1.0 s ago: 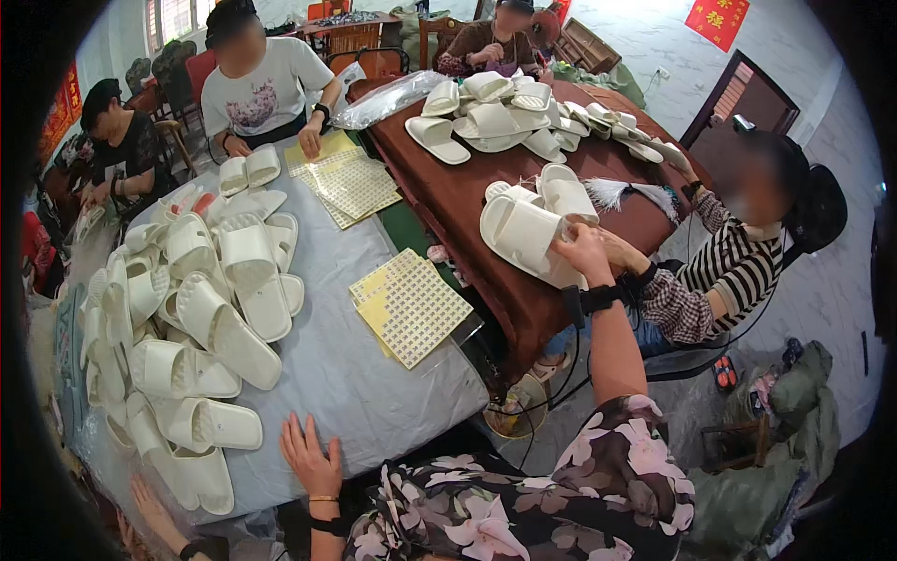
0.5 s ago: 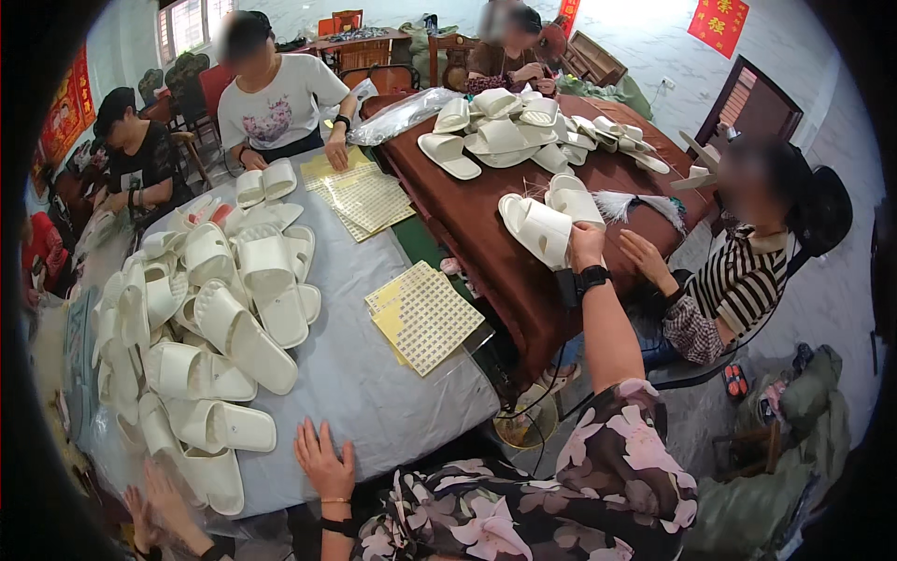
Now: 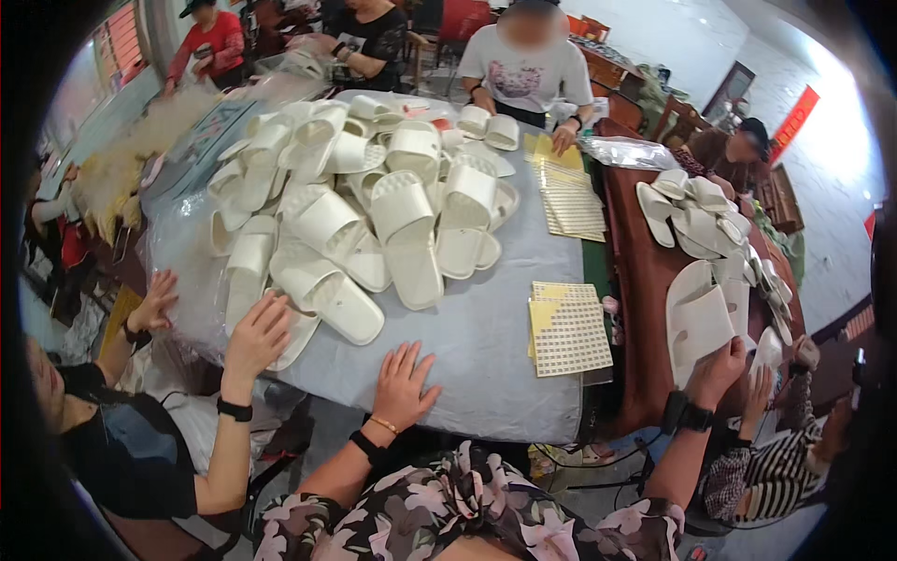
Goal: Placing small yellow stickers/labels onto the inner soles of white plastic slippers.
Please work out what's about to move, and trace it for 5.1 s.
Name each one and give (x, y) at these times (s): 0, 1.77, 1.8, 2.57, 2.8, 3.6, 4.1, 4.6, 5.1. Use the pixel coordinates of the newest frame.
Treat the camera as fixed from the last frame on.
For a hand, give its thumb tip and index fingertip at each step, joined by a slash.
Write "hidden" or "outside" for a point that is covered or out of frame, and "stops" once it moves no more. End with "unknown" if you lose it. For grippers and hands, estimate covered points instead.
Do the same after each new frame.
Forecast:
pair of white slippers: (705, 323) (422, 338) (420, 337) (418, 325) stops
left hand: (436, 389)/(428, 358) (403, 386)/(389, 351) (409, 387)/(399, 354) (461, 385)/(458, 356) stops
right hand: (724, 331)/(718, 332) (480, 359)/(478, 348) (480, 359)/(477, 348) (472, 357)/(474, 353) (470, 355)/(474, 353) (474, 355)/(474, 351) (472, 353)/(474, 349) (473, 348)/(477, 337) (475, 346)/(475, 339)

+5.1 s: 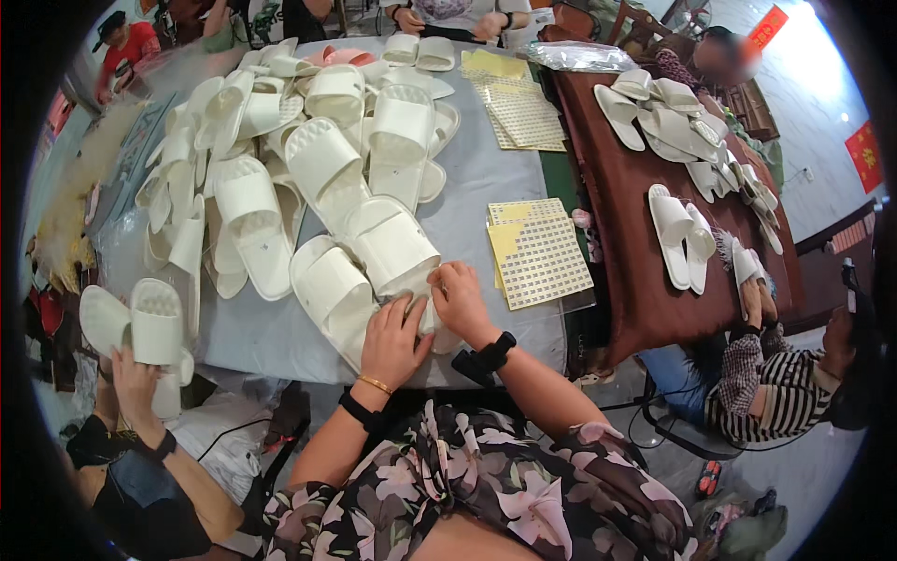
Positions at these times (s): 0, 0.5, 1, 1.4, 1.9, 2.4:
pair of white slippers: (371, 278) (366, 279) (374, 296) (375, 312) (296, 134) (278, 114)
left hand: (429, 335)/(422, 301) (416, 335)/(412, 311) (407, 323)/(386, 300) (412, 333)/(376, 324) (313, 162)/(284, 142) (365, 306)/(346, 271)
right hand: (437, 288)/(435, 280) (447, 317)/(442, 300) (446, 333)/(440, 316) (453, 328)/(448, 313) (453, 323)/(449, 311) (456, 315)/(453, 304)

